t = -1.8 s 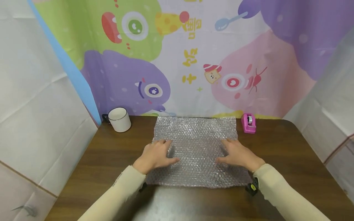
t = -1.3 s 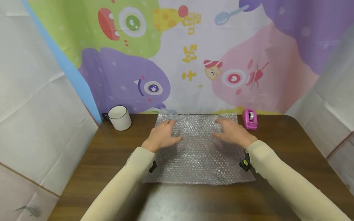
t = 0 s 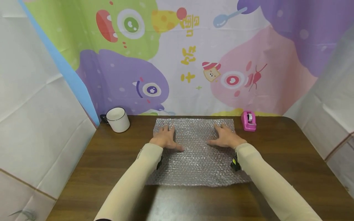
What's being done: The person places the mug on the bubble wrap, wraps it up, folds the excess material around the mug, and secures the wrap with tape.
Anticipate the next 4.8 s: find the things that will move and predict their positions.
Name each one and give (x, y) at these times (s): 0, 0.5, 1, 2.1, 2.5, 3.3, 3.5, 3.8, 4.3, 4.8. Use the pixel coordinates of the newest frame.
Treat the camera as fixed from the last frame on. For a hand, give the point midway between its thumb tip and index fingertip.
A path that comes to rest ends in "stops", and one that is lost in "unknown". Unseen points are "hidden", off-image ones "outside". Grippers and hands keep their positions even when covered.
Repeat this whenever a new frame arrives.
clear bubble wrap sheet: (195, 149) (196, 150) (195, 153) (196, 162) stops
left hand: (177, 135) (177, 137) (177, 140) (176, 148) (176, 148) (176, 148) (176, 148) (172, 145) (157, 136) (144, 124)
right hand: (208, 132) (207, 134) (208, 137) (209, 145) (213, 137) stops

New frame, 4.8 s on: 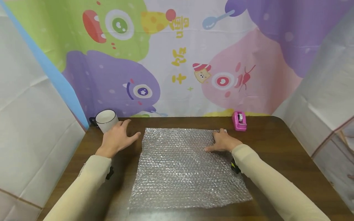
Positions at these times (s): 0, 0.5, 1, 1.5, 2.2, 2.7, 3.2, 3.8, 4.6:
left hand: (135, 126) (126, 119) (118, 118) (116, 117) (114, 117) (114, 119) (114, 122) (111, 124) (115, 128)

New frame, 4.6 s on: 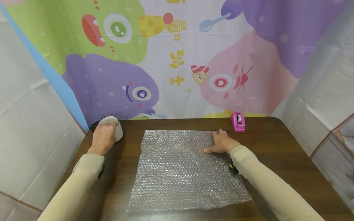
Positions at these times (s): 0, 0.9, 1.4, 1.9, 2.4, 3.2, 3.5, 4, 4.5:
white mug with black handle: (111, 129) (126, 129) (141, 131) (157, 136) (170, 143) (180, 148) (182, 149) (187, 151) (189, 152)
left hand: (115, 130) (128, 131) (144, 132) (161, 140) (172, 148) (181, 152) (184, 153) (189, 153) (193, 153)

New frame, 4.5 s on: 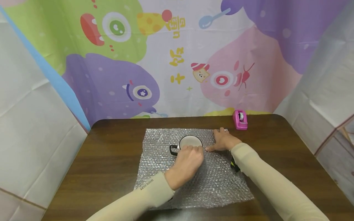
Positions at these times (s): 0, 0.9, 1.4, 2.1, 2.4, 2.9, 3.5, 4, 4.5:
left hand: (194, 152) (196, 145) (176, 128) (160, 122) (154, 120) (146, 117) (145, 122) (148, 127) (150, 129)

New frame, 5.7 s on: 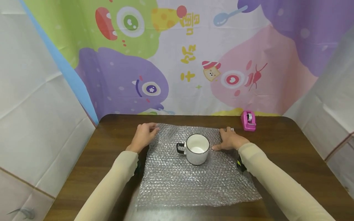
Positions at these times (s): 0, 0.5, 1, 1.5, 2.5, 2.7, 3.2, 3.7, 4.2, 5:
left hand: (158, 125) (165, 124) (169, 123) (172, 122) (181, 122) (183, 122) (188, 124) (195, 134) (198, 138) (200, 143)

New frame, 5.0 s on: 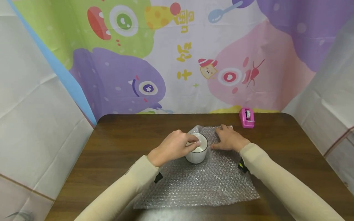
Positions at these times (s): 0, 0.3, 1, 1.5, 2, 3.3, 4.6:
left hand: (197, 142) (197, 142) (197, 142) (196, 141) (194, 137) (200, 141) (184, 141)
right hand: (210, 137) (209, 135) (199, 135) (197, 141) (198, 138) (198, 143) (198, 144)

